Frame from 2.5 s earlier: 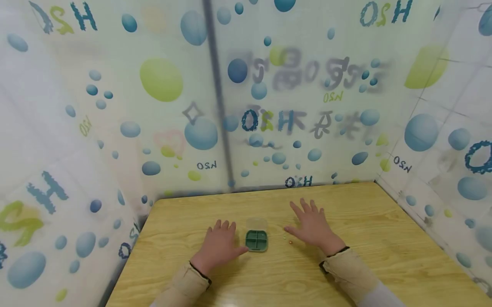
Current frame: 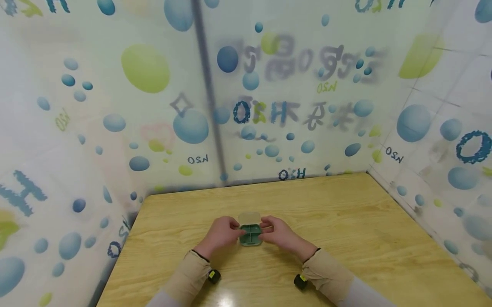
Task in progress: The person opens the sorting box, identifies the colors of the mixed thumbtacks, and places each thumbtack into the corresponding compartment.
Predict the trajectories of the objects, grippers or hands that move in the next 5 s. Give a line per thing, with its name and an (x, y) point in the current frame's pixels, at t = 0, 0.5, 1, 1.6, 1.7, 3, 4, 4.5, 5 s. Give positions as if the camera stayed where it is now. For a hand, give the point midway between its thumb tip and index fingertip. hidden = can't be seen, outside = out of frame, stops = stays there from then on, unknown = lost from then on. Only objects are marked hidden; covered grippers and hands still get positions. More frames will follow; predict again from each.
right hand: (256, 228) (255, 228) (255, 228) (255, 229) (255, 228) (282, 220) (281, 227) stops

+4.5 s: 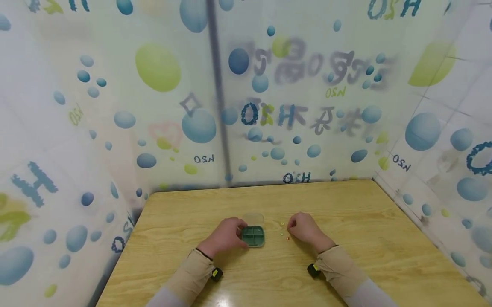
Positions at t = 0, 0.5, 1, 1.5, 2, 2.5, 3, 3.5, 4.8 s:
red thumbtack: hidden hidden hidden hidden (287, 221) (289, 212) (290, 208) (294, 207) (301, 207)
right hand: (286, 230) (286, 230) (285, 230) (284, 229) (284, 221) (285, 212) (287, 209) (290, 208) (299, 207)

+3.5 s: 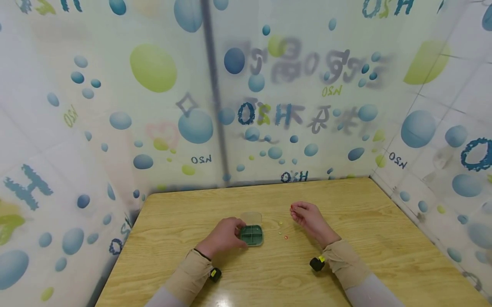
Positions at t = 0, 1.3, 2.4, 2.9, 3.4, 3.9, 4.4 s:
red thumbtack: (292, 206) (299, 206) (284, 217) (265, 224) hidden hidden hidden
right hand: (288, 207) (297, 206) (280, 217) (260, 225) (249, 231) stops

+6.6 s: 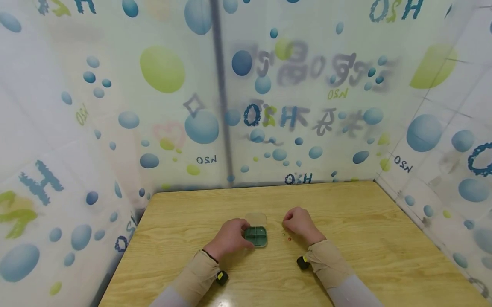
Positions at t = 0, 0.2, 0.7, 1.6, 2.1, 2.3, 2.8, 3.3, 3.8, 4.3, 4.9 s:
yellow thumbtack: hidden hidden hidden hidden hidden (284, 218) (286, 212) (292, 207) (304, 205) (310, 201) (315, 198)
right hand: (281, 224) (281, 225) (282, 226) (283, 225) (282, 223) (281, 220) (282, 214) (287, 208) (300, 205) (307, 201) (311, 199)

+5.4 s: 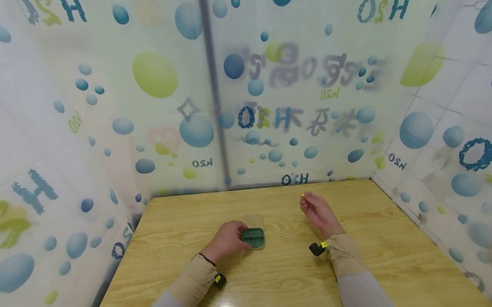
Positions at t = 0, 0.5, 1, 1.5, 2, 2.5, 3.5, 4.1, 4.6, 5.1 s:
yellow thumbtack: (303, 194) (284, 202) (269, 216) hidden hidden hidden hidden hidden hidden hidden
right hand: (300, 195) (279, 205) (265, 219) (259, 226) (257, 230) (256, 232) (257, 232) (270, 224) (275, 232) (277, 235)

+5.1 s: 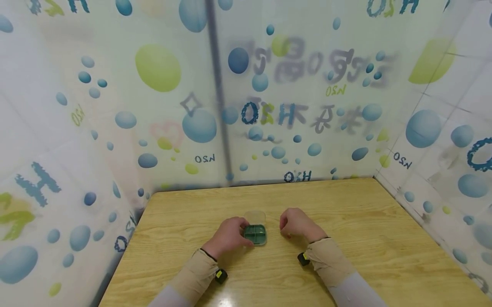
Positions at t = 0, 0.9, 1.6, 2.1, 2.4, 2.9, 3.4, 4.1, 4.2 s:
green thumbtack: hidden hidden hidden hidden hidden (278, 220) (282, 215) (289, 209) (290, 209)
right hand: (278, 232) (278, 231) (276, 231) (275, 228) (274, 226) (276, 223) (278, 218) (286, 212) (287, 210)

